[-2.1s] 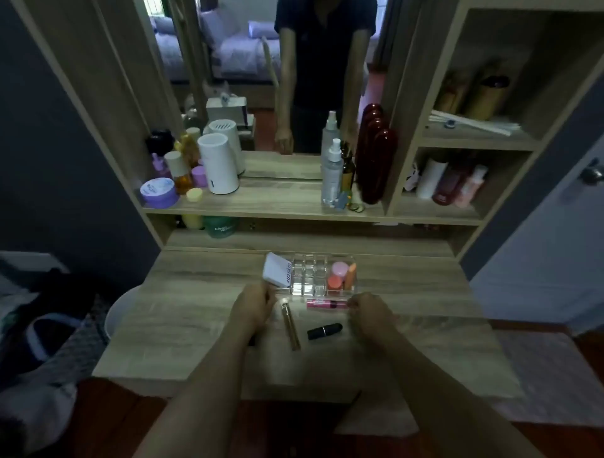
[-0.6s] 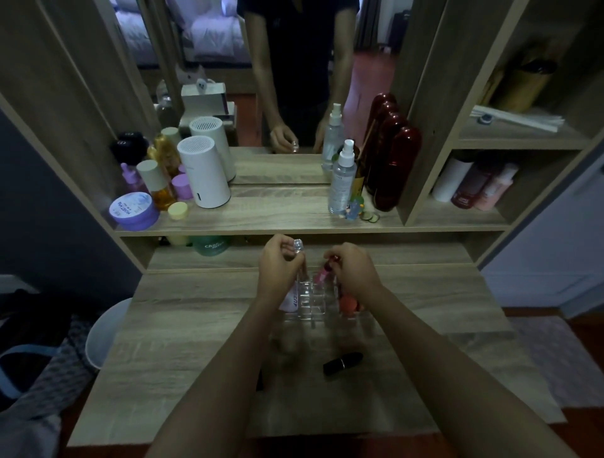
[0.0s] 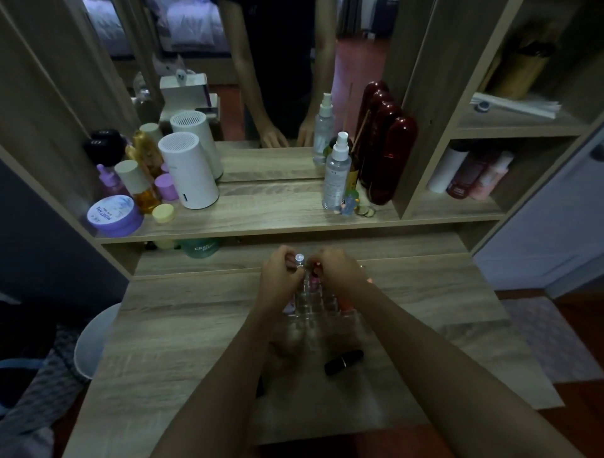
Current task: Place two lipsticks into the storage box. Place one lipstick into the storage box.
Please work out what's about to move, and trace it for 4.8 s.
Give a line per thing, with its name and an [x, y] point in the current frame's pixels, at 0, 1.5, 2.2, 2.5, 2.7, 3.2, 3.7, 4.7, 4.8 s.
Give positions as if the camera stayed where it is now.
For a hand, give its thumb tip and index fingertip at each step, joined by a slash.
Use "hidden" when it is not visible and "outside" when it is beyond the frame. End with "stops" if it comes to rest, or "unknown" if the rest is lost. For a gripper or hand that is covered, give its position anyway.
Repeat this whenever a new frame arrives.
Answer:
slim reddish-brown lipstick: hidden [359, 248] [331, 266] stops
black bullet-shaped lipstick: [343, 362] [340, 354] [288, 290] [294, 285] [293, 284] [274, 279] [273, 280] [300, 281] [300, 281]
black rectangular lipstick: [260, 386] [260, 386] [260, 386] [260, 386] [260, 386] [260, 386] [258, 380] [324, 287] [323, 287]
left hand: [299, 268]/[298, 258] [334, 359]/[336, 343] [288, 290]/[285, 285] [296, 288]/[292, 277] [294, 287]/[290, 275] [268, 291]/[271, 276] [279, 291]/[275, 278] [304, 292]/[298, 279] [304, 291]/[299, 279]
right hand: [316, 268]/[307, 262] [362, 245]/[359, 227] [333, 268]/[331, 260] [334, 270]/[331, 263] [332, 272]/[329, 263] [322, 255]/[328, 242] [268, 404]/[265, 396] [327, 293]/[328, 280] [326, 289]/[323, 278]

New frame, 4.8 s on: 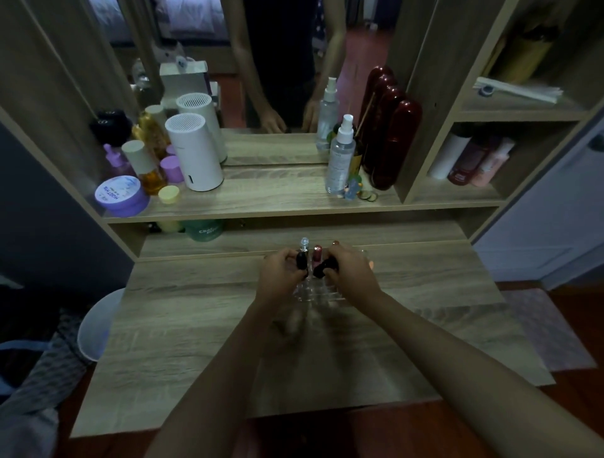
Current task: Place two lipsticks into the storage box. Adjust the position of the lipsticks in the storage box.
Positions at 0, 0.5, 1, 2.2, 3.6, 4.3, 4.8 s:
left hand: [306, 272]/[301, 261] [303, 273]/[303, 264] [304, 272]/[304, 266] [265, 257]/[262, 254] [283, 267]/[284, 263] [317, 239]/[314, 235] [326, 244]/[321, 245]
right hand: [328, 270]/[325, 260] [327, 266]/[320, 261] [325, 269]/[317, 266] [362, 238]/[360, 236] [324, 267]/[319, 262] [323, 268]/[323, 262] [336, 255]/[334, 255]

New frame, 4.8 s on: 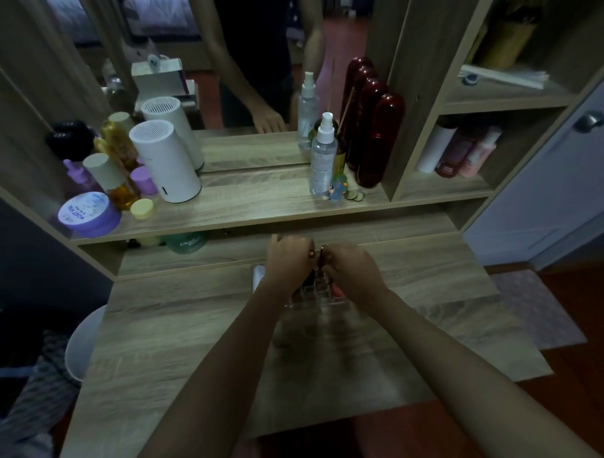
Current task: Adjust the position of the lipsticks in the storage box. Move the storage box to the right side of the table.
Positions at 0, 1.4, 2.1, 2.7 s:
gold lip gloss with silver cap: hidden [292, 256] [371, 249] [409, 247]
pink lip gloss: [311, 256] [308, 261] [389, 250] [428, 249]
slim reddish-brown lipstick: [322, 258] [324, 258] [399, 251] [436, 249]
black bullet-shaped lipstick: hidden [295, 275] [371, 265] [409, 265]
black rectangular lipstick: hidden [309, 277] [389, 266] [429, 265]
clear plastic storage box: [311, 287] [311, 283] [390, 273] [432, 272]
left hand: [315, 249]/[311, 250] [253, 291]/[263, 291] [329, 279]/[339, 280] [374, 280]/[374, 279]
right hand: [326, 261]/[324, 260] [366, 279]/[363, 283] [443, 273]/[441, 279] [484, 268]/[479, 273]

